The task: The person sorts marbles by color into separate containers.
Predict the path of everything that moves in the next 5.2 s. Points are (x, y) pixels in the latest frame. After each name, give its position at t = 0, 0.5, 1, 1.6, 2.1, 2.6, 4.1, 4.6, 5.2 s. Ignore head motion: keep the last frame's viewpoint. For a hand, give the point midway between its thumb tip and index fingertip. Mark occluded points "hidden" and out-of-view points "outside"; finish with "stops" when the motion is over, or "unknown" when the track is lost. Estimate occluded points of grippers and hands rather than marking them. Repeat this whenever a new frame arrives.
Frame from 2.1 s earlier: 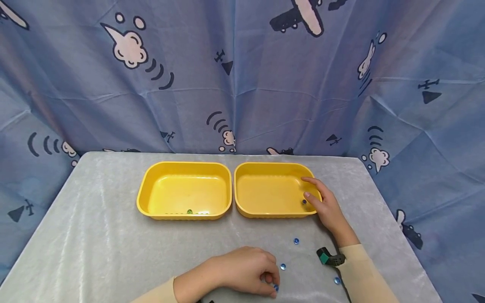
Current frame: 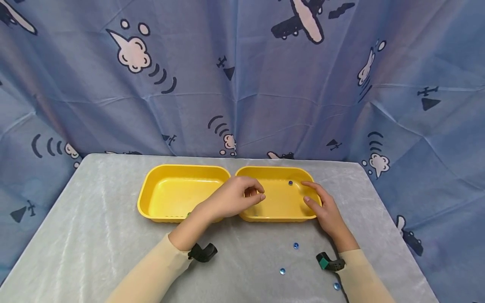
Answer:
blue marble: (282, 271) (282, 271) (282, 271) (282, 271) (282, 270) (282, 270) (285, 273) (290, 273) (289, 251)
left hand: (272, 197) (274, 204) (293, 235) (299, 261) (296, 267) (293, 269) (293, 276) (299, 274) (299, 252)

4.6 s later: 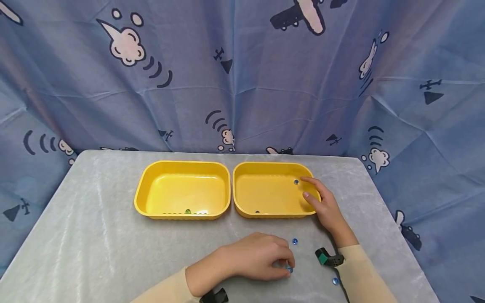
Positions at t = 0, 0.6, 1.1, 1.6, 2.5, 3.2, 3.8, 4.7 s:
blue marble: (289, 269) (289, 248) (281, 218) (271, 196) (267, 181) (299, 198) stops
left hand: (298, 271) (298, 249) (290, 222) (280, 201) (275, 186) (275, 184) (300, 211) (316, 248)

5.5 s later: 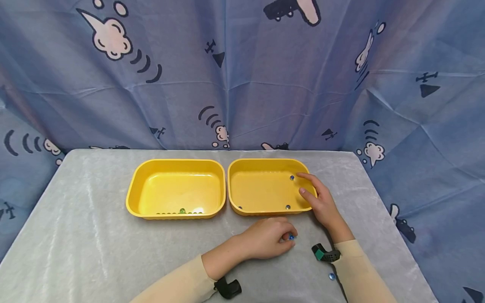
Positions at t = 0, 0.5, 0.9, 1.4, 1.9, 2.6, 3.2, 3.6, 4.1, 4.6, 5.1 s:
blue marble: (291, 237) (289, 237) (288, 238) (288, 239) (293, 241) (297, 232) (285, 207) (272, 189) (261, 180) (274, 187) (289, 196)
left hand: (303, 240) (300, 241) (299, 241) (299, 243) (303, 243) (308, 235) (296, 208) (284, 191) (274, 180) stops

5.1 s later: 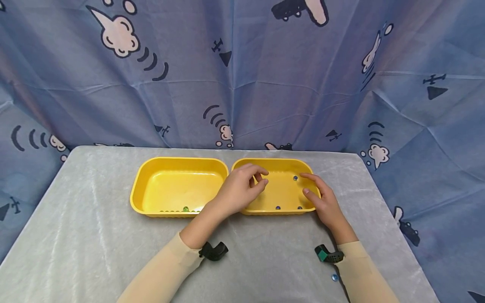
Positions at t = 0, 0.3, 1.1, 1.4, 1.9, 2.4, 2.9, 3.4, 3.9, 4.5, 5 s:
left hand: (276, 179) (280, 181) (324, 225) (343, 247) (353, 270) (348, 275) (343, 278) (339, 283) (346, 283) stops

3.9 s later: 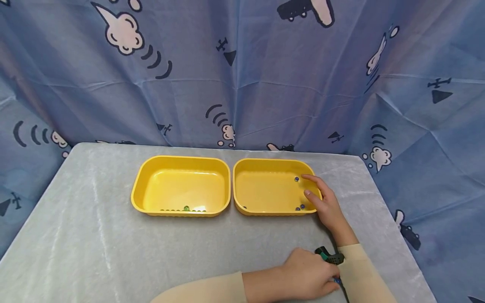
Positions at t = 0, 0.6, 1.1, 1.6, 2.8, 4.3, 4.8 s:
blue marble: (337, 280) (336, 280) (334, 282) (339, 286) (341, 230) (293, 177) (288, 191)
left hand: (346, 285) (346, 284) (345, 285) (350, 290) (344, 235) (302, 178) (299, 176)

